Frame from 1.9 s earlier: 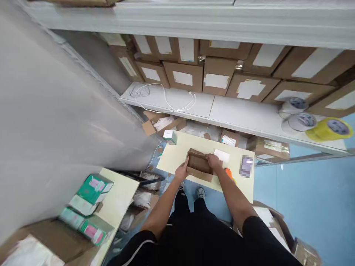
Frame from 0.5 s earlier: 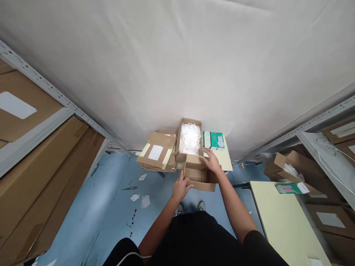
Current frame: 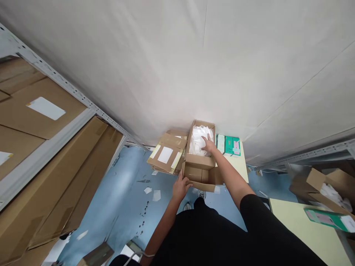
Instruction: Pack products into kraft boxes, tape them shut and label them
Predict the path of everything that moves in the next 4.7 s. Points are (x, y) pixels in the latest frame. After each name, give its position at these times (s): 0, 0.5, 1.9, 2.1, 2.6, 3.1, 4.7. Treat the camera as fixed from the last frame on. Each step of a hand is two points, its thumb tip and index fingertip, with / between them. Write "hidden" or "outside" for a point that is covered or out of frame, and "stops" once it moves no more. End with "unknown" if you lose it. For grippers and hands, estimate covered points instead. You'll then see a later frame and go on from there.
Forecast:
small kraft box: (200, 176) (200, 175) (268, 214) (315, 252) outside outside outside
green product carton: (328, 219) (328, 219) (328, 219) (328, 219) (328, 219) (328, 219) outside
wad of white padding: hidden hidden (262, 213) (304, 248) outside outside hidden
left hand: (191, 185)/(189, 183) (191, 184)/(189, 181) (245, 216)/(244, 211) (279, 241)/(277, 236) outside (307, 245)/(312, 239) outside/(354, 243)

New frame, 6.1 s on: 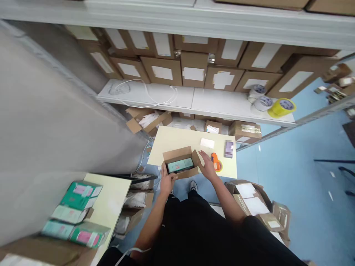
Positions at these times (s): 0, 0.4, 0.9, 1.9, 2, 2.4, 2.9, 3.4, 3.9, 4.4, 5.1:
small kraft box: (181, 163) (163, 182) outside outside outside outside outside outside (157, 186) (182, 158) (183, 150)
green product carton: (181, 165) (166, 180) (112, 256) outside outside outside outside (116, 256) (161, 182) (182, 158) (186, 151)
wad of white padding: hidden hidden hidden hidden hidden outside outside outside (158, 187) (181, 159) (183, 151)
left hand: (176, 177)/(176, 176) (162, 197)/(163, 198) outside outside outside outside outside outside (157, 199)/(157, 198) (175, 169)/(176, 169) (169, 151)/(168, 145)
right hand: (199, 161)/(198, 151) (179, 168)/(177, 160) (97, 265)/(89, 258) outside outside outside outside outside (171, 178)/(167, 170) (199, 161)/(200, 153) (194, 161)/(203, 155)

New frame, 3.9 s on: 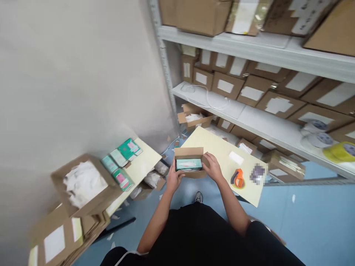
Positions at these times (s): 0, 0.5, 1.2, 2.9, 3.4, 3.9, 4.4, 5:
small kraft box: (190, 163) (213, 154) (214, 152) (221, 159) stops
green product carton: (189, 164) (213, 153) (214, 149) hidden hidden hidden hidden hidden
orange and blue tape dispenser: (238, 178) (238, 178) (238, 178) (237, 175) (235, 175) (238, 171) (227, 160) (227, 165)
wad of white padding: (190, 164) (213, 154) (214, 150) hidden hidden hidden hidden hidden
left hand: (184, 173)/(184, 173) (204, 159)/(204, 160) (202, 145)/(202, 140) (217, 159)/(218, 153) (215, 160)/(217, 153) (214, 160)/(219, 153) (215, 159)/(220, 153) (230, 154)/(228, 156)
right hand: (204, 162)/(202, 154) (230, 162)/(233, 156) (221, 163)/(231, 161) (234, 167)/(233, 170) (231, 174)/(235, 174) (238, 172)/(241, 171) (229, 160)/(229, 161) (227, 164)/(229, 165)

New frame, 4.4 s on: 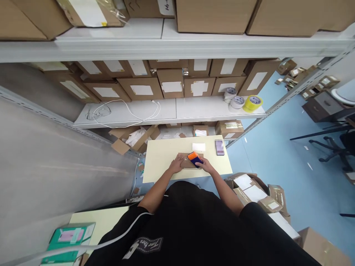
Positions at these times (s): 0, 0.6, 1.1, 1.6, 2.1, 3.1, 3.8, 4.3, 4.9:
small kraft box: (188, 160) (190, 162) (190, 162) (190, 162) (190, 162) (189, 161) (184, 160) (170, 159) (184, 159)
orange and blue tape dispenser: (195, 159) (195, 163) (193, 162) (196, 162) (194, 160) (193, 160) (203, 161) (171, 156) (197, 161)
left hand: (184, 167)/(186, 158) (192, 158)/(192, 159) (190, 156)/(189, 157) (172, 152)/(173, 152) (174, 159)/(174, 160) (179, 158)/(180, 158) (172, 154)/(173, 157) (163, 150)/(165, 149) (176, 152)/(176, 150)
right hand: (195, 163)/(196, 162) (196, 169)/(198, 166) (195, 164)/(196, 165) (196, 161)/(201, 163) (195, 159)/(198, 160) (192, 159)/(197, 160) (202, 159)/(209, 164) (171, 154)/(180, 154) (195, 159)/(204, 163)

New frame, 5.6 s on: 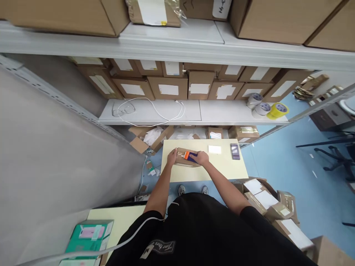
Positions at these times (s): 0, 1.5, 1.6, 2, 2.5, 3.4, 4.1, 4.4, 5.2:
small kraft box: (186, 157) (184, 160) (186, 160) (194, 158) (194, 158) (193, 157) (199, 150) (199, 154) (199, 154)
orange and blue tape dispenser: (191, 156) (190, 156) (193, 156) (222, 161) (215, 157) (226, 165) stops
right hand: (190, 154)/(197, 157) (189, 155)/(196, 154) (193, 155)/(200, 155) (220, 159)/(226, 162) (215, 158)/(219, 159) (197, 159)/(199, 154) (209, 160)/(211, 153) (217, 152)/(219, 149) (223, 148)/(222, 148)

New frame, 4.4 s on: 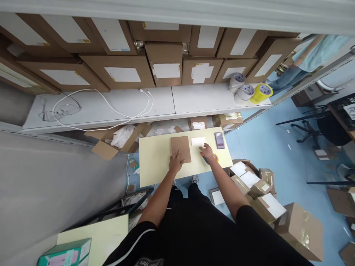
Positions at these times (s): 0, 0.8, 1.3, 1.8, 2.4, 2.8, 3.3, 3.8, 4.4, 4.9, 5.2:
stack of white labels: (198, 141) (200, 140) (206, 143) (207, 143) (199, 148) (205, 145) (210, 147) stops
white label sheet: hidden (200, 140) (203, 143) (203, 144) (195, 148) (189, 142) (205, 149) (200, 146) (198, 148) stops
left hand: (184, 159)/(179, 150) (183, 160)/(177, 152) (198, 147)/(193, 141) (198, 143)/(200, 141) (191, 143)/(190, 143) (183, 143)/(182, 141) (207, 158)/(202, 152) (199, 152)/(193, 150) (198, 154)/(193, 152) stops
right hand: (199, 147)/(203, 143) (206, 141)/(205, 141) (210, 145)/(215, 149) (212, 150)/(210, 140) (203, 146)/(204, 147) (208, 143)/(206, 136) (208, 153)/(207, 155) (212, 158)/(209, 158) (211, 160)/(209, 158) (212, 160)/(209, 160) (212, 160)/(210, 161)

